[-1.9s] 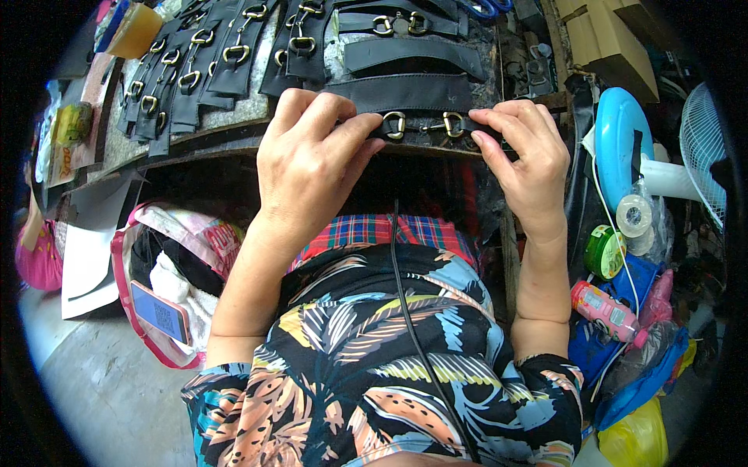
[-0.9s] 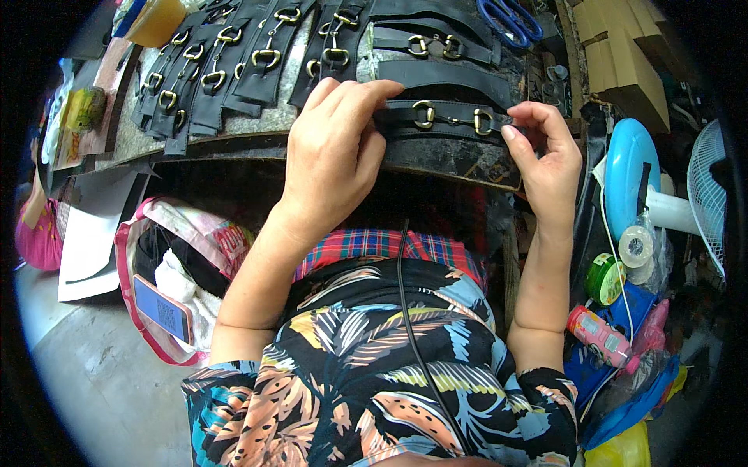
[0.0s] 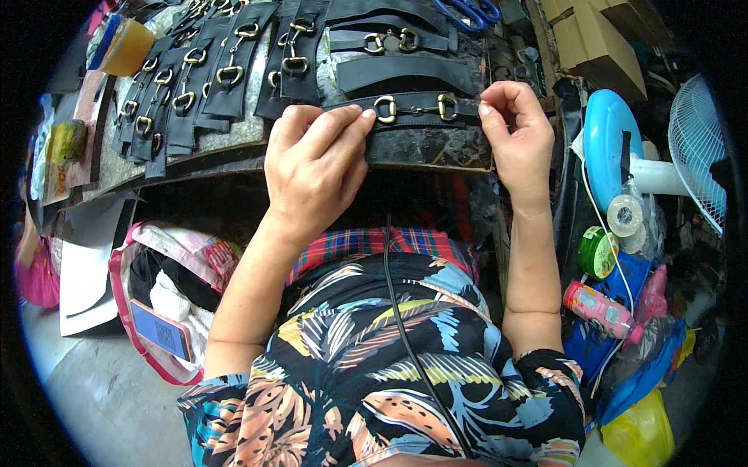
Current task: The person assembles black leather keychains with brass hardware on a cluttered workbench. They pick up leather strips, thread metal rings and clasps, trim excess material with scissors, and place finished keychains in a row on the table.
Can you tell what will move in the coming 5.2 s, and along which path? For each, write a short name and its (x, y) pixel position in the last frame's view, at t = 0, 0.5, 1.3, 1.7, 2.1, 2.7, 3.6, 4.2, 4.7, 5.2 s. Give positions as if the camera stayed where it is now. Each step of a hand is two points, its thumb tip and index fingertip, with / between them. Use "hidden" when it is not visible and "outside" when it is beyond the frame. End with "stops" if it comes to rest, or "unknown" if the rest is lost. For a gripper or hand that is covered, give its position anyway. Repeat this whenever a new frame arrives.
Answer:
wide black leather strip: (413, 109) (410, 110) (398, 109) stops
left hand: (353, 147)/(369, 112) (355, 145)/(366, 107) (370, 158)/(376, 113) (351, 172)/(357, 137) (174, 233)/(168, 227) (364, 169)/(368, 137) (357, 163)/(357, 125) (365, 174)/(362, 131) (416, 235)/(439, 192) (364, 181)/(342, 162)
right hand: (477, 109)/(481, 97) (483, 108)/(479, 88) (411, 125)/(413, 85) (412, 125)/(413, 78) (410, 129)/(415, 79) (445, 131)/(436, 116) (466, 127)/(474, 113) (492, 136)/(490, 106) (518, 271)/(423, 134) (477, 129)/(481, 100)

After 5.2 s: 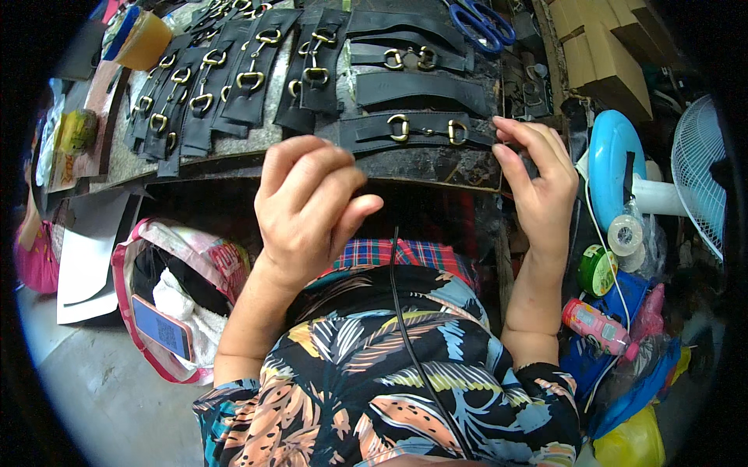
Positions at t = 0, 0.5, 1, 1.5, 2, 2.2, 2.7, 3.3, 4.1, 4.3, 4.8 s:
brass horsebit clasp with thin black tabs: (428, 131) (428, 134) (431, 140) (425, 91) (423, 82) stops
brass horsebit clasp with thin black tabs: (410, 57) (410, 57) (410, 57) (410, 57) (410, 57) (410, 57) (410, 57) (410, 57) (435, 119) (404, 171) (412, 127)
left hand: (380, 195)/(360, 176) (369, 170)/(374, 144) (369, 156)/(374, 136) (358, 105)/(372, 90) (392, 136)/(387, 101) (386, 132)/(380, 99) (381, 130)/(379, 100) (367, 134)/(369, 111) (407, 167)/(399, 79) (416, 196)/(418, 136) (365, 154)/(375, 120)
right hand: (489, 150)/(495, 122) (476, 147)/(484, 134) (483, 143)/(490, 131) (471, 96)/(477, 91) (468, 100)/(457, 81) (461, 106)/(448, 92) (479, 105)/(470, 94) (490, 102)/(477, 92) (460, 118)/(457, 101) (429, 171)/(432, 145) (452, 128)/(455, 117)

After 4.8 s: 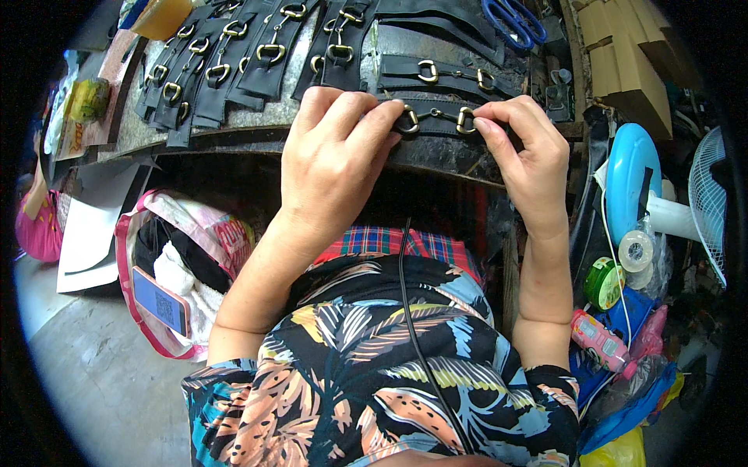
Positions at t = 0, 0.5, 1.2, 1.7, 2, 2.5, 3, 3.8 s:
brass horsebit clasp with thin black tabs: (436, 114) (437, 117) (436, 121) (441, 122) (442, 123) (437, 123) (448, 134) (456, 125)
left hand: (385, 138)/(399, 104) (373, 136)/(376, 113) (367, 132)/(377, 112) (365, 131)/(382, 103) (379, 151)/(397, 124) (375, 148)/(391, 122) (410, 165)/(427, 123) (394, 136)/(399, 124)
right hand: (477, 121)/(481, 110) (494, 125)/(490, 114) (499, 120)/(492, 108) (498, 131)/(500, 108) (501, 140)/(496, 124) (485, 144)/(491, 130) (499, 160)/(511, 148) (468, 134)/(484, 114)

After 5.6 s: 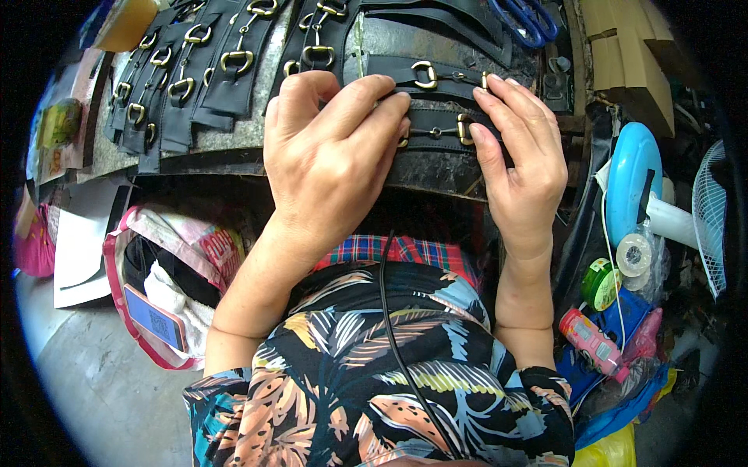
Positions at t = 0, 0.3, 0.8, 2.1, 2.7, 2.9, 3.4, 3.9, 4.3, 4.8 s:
brass horsebit clasp with thin black tabs: (435, 132) (435, 132) (404, 112) (405, 135) (416, 142) (410, 150) (463, 146) (458, 143) (455, 142) hidden
wide black leather strip: (430, 128) (430, 128) (394, 122) (400, 144) (408, 154) (403, 146) (419, 133) (422, 135) (423, 127) (409, 126)
left hand: (388, 120)/(404, 92) (291, 130)/(307, 93) (356, 139)/(342, 116) (378, 147)/(372, 123) (403, 152)/(405, 139) (398, 150)/(403, 144) (399, 146)/(390, 132) (398, 148)/(385, 138) (400, 144)/(388, 136) (409, 133)/(398, 111)
right hand: (474, 126)/(481, 93) (442, 129)/(441, 100) (404, 117)/(409, 106) (414, 135)/(426, 124) (420, 150)/(437, 137) (410, 158)/(431, 138) (416, 143)/(428, 120) (407, 147)/(427, 127) (406, 134)/(429, 122) (413, 142)/(429, 129)

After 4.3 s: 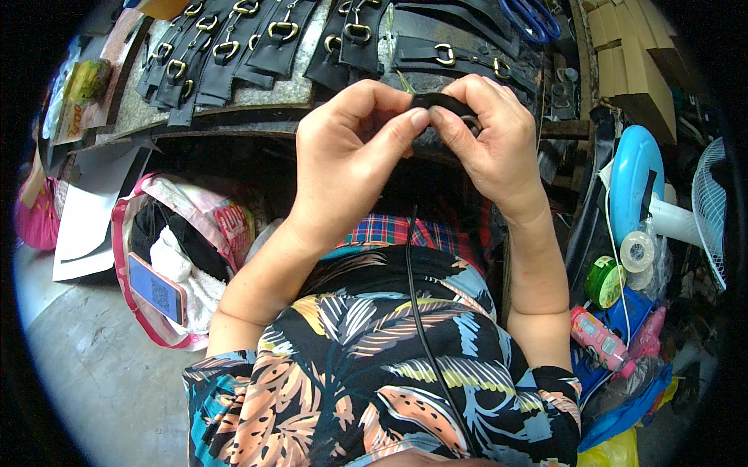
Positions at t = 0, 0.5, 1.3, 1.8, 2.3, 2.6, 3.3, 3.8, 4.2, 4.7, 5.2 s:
brass horsebit clasp with thin black tabs: (470, 121) hidden hidden hidden (465, 136) (464, 137) hidden hidden hidden hidden hidden
wide black leather strip: (442, 105) (429, 105) (463, 109) (444, 107) (443, 133) (440, 124) (462, 133) (444, 127) (459, 121) (459, 120) (471, 123)
left hand: (421, 118)/(410, 113) (428, 113)/(419, 93) (427, 129)/(445, 112) (424, 108)/(430, 93) (417, 108)/(429, 99) (420, 125)/(415, 104) (443, 147)/(437, 104) (421, 108)/(422, 99) (434, 117)/(447, 102) (434, 108)/(436, 100) (444, 112)/(447, 105)
right hand: (426, 113)/(446, 104) (433, 118)/(447, 110) (440, 111)/(454, 100) (436, 108)/(446, 98) (453, 82)/(456, 80) (445, 95)/(448, 88) (454, 127)/(468, 111) (455, 125)/(461, 108) (461, 113)/(471, 97) (465, 133)/(473, 113) (478, 132)/(480, 120)

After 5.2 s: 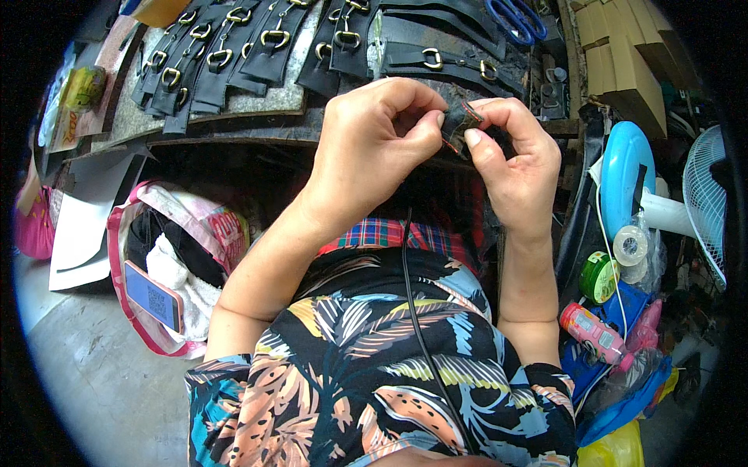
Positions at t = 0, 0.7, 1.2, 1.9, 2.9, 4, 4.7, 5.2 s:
brass horsebit clasp with thin black tabs: hidden hidden (435, 127) (423, 119) (427, 119) (424, 114) (424, 116) hidden
wide black leather strip: (459, 125) (457, 124) (442, 124) (458, 139) (471, 139) (470, 144) (468, 143) (470, 151)
blue-handled scissors: (508, 13) (508, 13) (508, 13) (508, 13) outside (506, 196) (544, 135) (504, 37)
left hand: (433, 115)/(436, 108) (423, 105)/(429, 94) (420, 112)/(420, 97) (407, 113)/(411, 106) (417, 121)/(407, 90) (416, 117)/(401, 91) (415, 122)/(414, 97) (407, 144)/(444, 111)
right hand: (467, 134)/(468, 122) (469, 131)/(484, 138) (440, 140)/(454, 116) (429, 133)/(442, 122) (515, 48)/(512, 32) (508, 254)/(538, 216) (549, 176)/(555, 177) (504, 52)/(519, 32)

